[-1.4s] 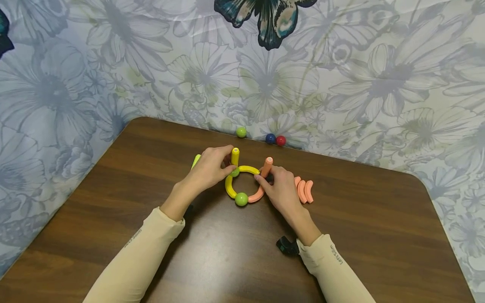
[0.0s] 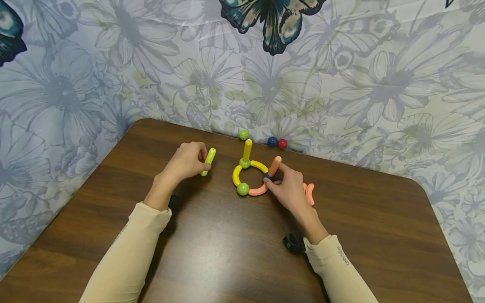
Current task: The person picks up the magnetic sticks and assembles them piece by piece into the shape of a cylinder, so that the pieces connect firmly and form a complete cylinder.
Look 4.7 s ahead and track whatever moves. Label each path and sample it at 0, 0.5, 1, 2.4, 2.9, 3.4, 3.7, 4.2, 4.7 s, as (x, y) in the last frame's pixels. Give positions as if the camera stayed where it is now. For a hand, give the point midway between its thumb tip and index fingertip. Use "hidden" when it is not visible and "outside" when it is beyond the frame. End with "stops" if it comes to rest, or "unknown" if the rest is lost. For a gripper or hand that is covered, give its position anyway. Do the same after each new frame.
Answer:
straight lime green magnetic stick: (208, 162) (238, 166) (244, 174) (252, 182) (254, 186) stops
left hand: (201, 164) (231, 167) (239, 177) (228, 158) (244, 138) (237, 142) (237, 137) (244, 141) (245, 146)

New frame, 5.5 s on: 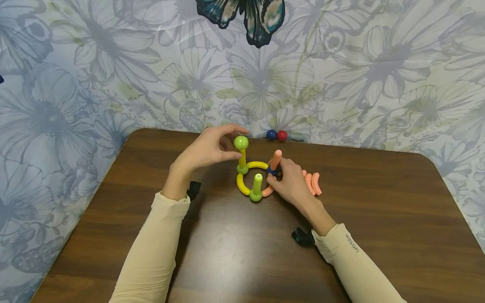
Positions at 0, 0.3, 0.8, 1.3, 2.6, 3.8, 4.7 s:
magnetic ring structure with upright sticks: (255, 176) (255, 175) (255, 175) (255, 175) (251, 177) (246, 173) (246, 173)
straight lime green magnetic stick: (258, 184) (258, 184) (257, 184) (257, 184) (252, 184) (244, 179) (244, 179)
lime green magnetic ball: (241, 143) (241, 143) (241, 143) (240, 143) (236, 142) (229, 138) (229, 138)
left hand: (239, 146) (238, 147) (235, 152) (235, 166) (239, 168) (232, 164) (232, 164)
right hand: (263, 172) (263, 172) (263, 172) (263, 173) (260, 174) (273, 135) (274, 140)

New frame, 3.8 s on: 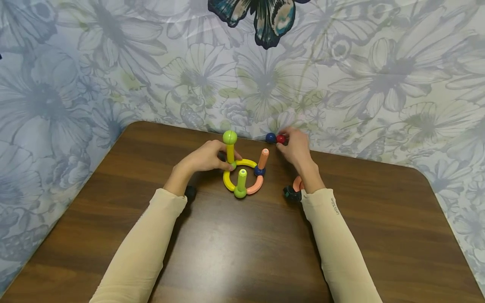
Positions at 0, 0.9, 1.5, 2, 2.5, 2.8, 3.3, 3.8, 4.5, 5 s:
magnetic ring structure with upright sticks: (243, 174) (244, 174) (243, 174) (244, 174) (243, 174) (244, 174) (244, 173) (244, 173) (240, 171) (236, 166)
straight lime green magnetic stick: (242, 180) (241, 180) (241, 180) (241, 180) (241, 179) (243, 179) (242, 180) (242, 180) (240, 177) (235, 171)
lime green magnetic ball: (230, 137) (230, 137) (229, 137) (230, 138) (230, 138) (232, 139) (231, 140) (231, 140) (227, 138) (220, 134)
red magnetic ball: (281, 139) (282, 145) (284, 147) (279, 143) (267, 147) (268, 145) (268, 143) (267, 144) (263, 140) (256, 134)
left hand: (230, 164) (230, 164) (230, 164) (230, 164) (231, 164) (231, 164) (231, 164) (231, 165) (227, 162) (222, 158)
right hand: (273, 138) (273, 143) (276, 145) (270, 142) (260, 147) (260, 145) (259, 142) (259, 144) (272, 135) (263, 134)

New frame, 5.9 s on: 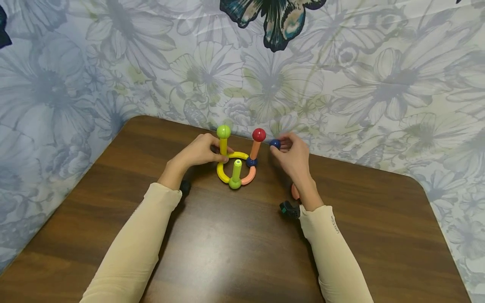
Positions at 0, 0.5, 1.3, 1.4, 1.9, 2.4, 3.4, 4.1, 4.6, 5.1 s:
magnetic ring structure with upright sticks: (237, 165) (241, 167) (247, 170) stops
straight lime green magnetic stick: (236, 170) (242, 172) (248, 179) stops
lime green magnetic ball: (224, 132) (228, 134) (235, 137) stops
red magnetic ball: (259, 135) (263, 137) (271, 140) stops
dark blue magnetic ball: (275, 145) (277, 158) (253, 164) stops
left hand: (223, 156) (228, 159) (233, 162) stops
right hand: (268, 143) (269, 157) (247, 163) (248, 163) (249, 164) (247, 165) (243, 168) (258, 179) (299, 179) (308, 186)

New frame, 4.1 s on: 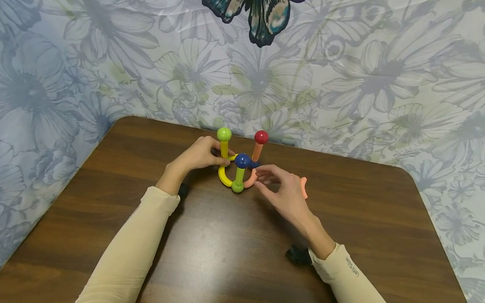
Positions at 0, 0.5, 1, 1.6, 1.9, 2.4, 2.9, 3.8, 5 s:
curved pink magnetic stick: (304, 186) (305, 185) (306, 184) (307, 177) (288, 168) (269, 163) (265, 162) (258, 164) (258, 158)
right hand: (249, 177) (290, 175) (300, 182) (296, 175) (281, 169) (263, 165) (260, 164) (251, 163) (250, 158)

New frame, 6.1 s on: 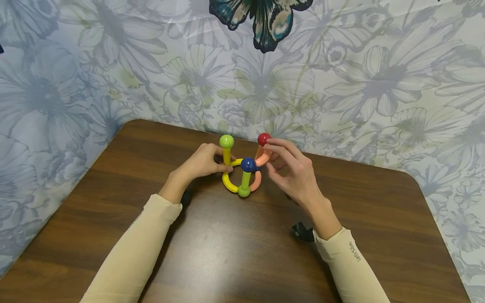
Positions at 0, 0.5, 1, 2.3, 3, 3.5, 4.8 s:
straight lime green magnetic stick: (246, 179) (249, 181) (253, 183) (267, 176) (269, 173) (269, 170) (268, 164)
lime green magnetic ball: (227, 141) (225, 147) (225, 151) (235, 161) (238, 162) stops
red magnetic ball: (264, 139) (262, 140) (259, 139) (254, 135) (251, 133) (250, 133) (243, 132)
dark blue magnetic ball: (249, 165) (252, 167) (256, 167) (269, 163) (272, 159) (273, 157) (270, 150)
curved pink magnetic stick: (264, 157) (266, 155) (268, 153) (270, 145) (267, 140) (266, 139) (261, 135)
left hand: (227, 166) (226, 170) (224, 175) (230, 182) (221, 176) (240, 156) (238, 156)
right hand: (261, 157) (278, 154) (264, 180) (257, 185) (260, 180) (260, 178) (289, 174)

